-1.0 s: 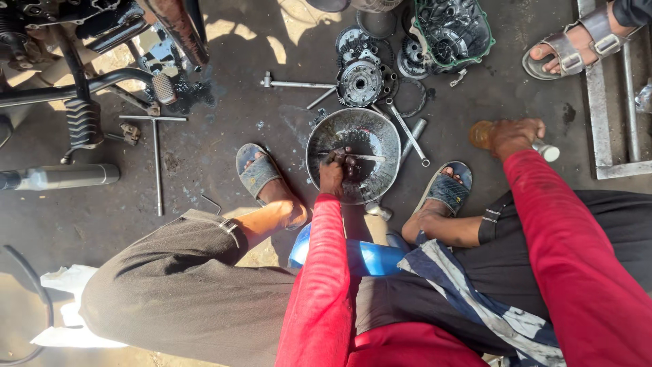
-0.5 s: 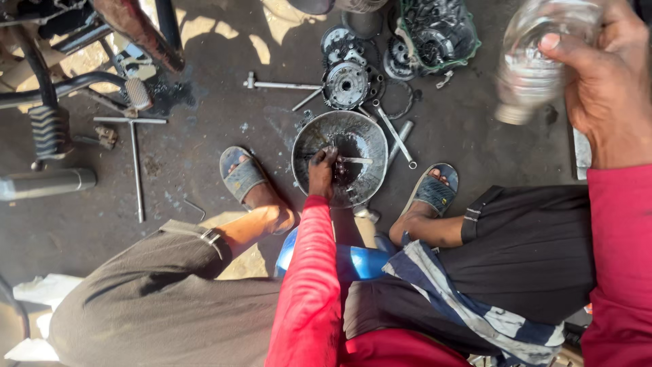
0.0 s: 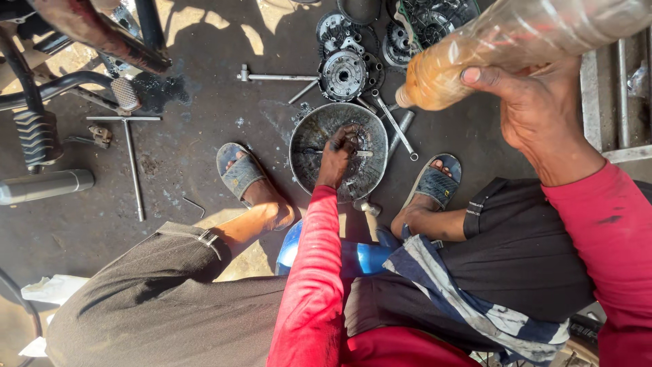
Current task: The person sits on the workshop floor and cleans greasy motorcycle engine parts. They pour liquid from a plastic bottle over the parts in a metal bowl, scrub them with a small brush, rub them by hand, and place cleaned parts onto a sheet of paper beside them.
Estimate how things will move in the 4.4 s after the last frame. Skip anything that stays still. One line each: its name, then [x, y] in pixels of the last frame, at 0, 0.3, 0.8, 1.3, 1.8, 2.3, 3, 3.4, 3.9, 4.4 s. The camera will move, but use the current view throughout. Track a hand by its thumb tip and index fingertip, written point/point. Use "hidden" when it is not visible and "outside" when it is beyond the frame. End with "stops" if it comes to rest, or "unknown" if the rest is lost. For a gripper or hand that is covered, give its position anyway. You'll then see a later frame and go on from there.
clear plastic bottle of amber liquid: [525, 39] [527, 40] [526, 43] [516, 47] [513, 50] [515, 42] [513, 53] [514, 55] [514, 52] [520, 44]
bunch of greasy long bolts and small parts: [346, 140] [349, 141] [351, 140] [357, 150] [357, 148] [355, 132] [354, 128] [357, 130] [359, 127] [358, 136]
left hand: [355, 140]/[356, 128] [355, 144]/[358, 129] [362, 141]/[361, 130] [365, 142]/[362, 133] [366, 143]/[362, 131] [358, 133]/[366, 130] [350, 122]/[365, 122] [356, 124]/[367, 127] [347, 121]/[365, 119] [367, 137]/[367, 123]
right hand: [471, 78]/[498, 28] [476, 72]/[510, 24] [475, 74]/[510, 20] [468, 76]/[489, 37] [461, 85]/[477, 46] [467, 74]/[489, 33] [458, 87]/[478, 48] [452, 86]/[477, 55] [461, 77]/[487, 31] [467, 68]/[497, 30]

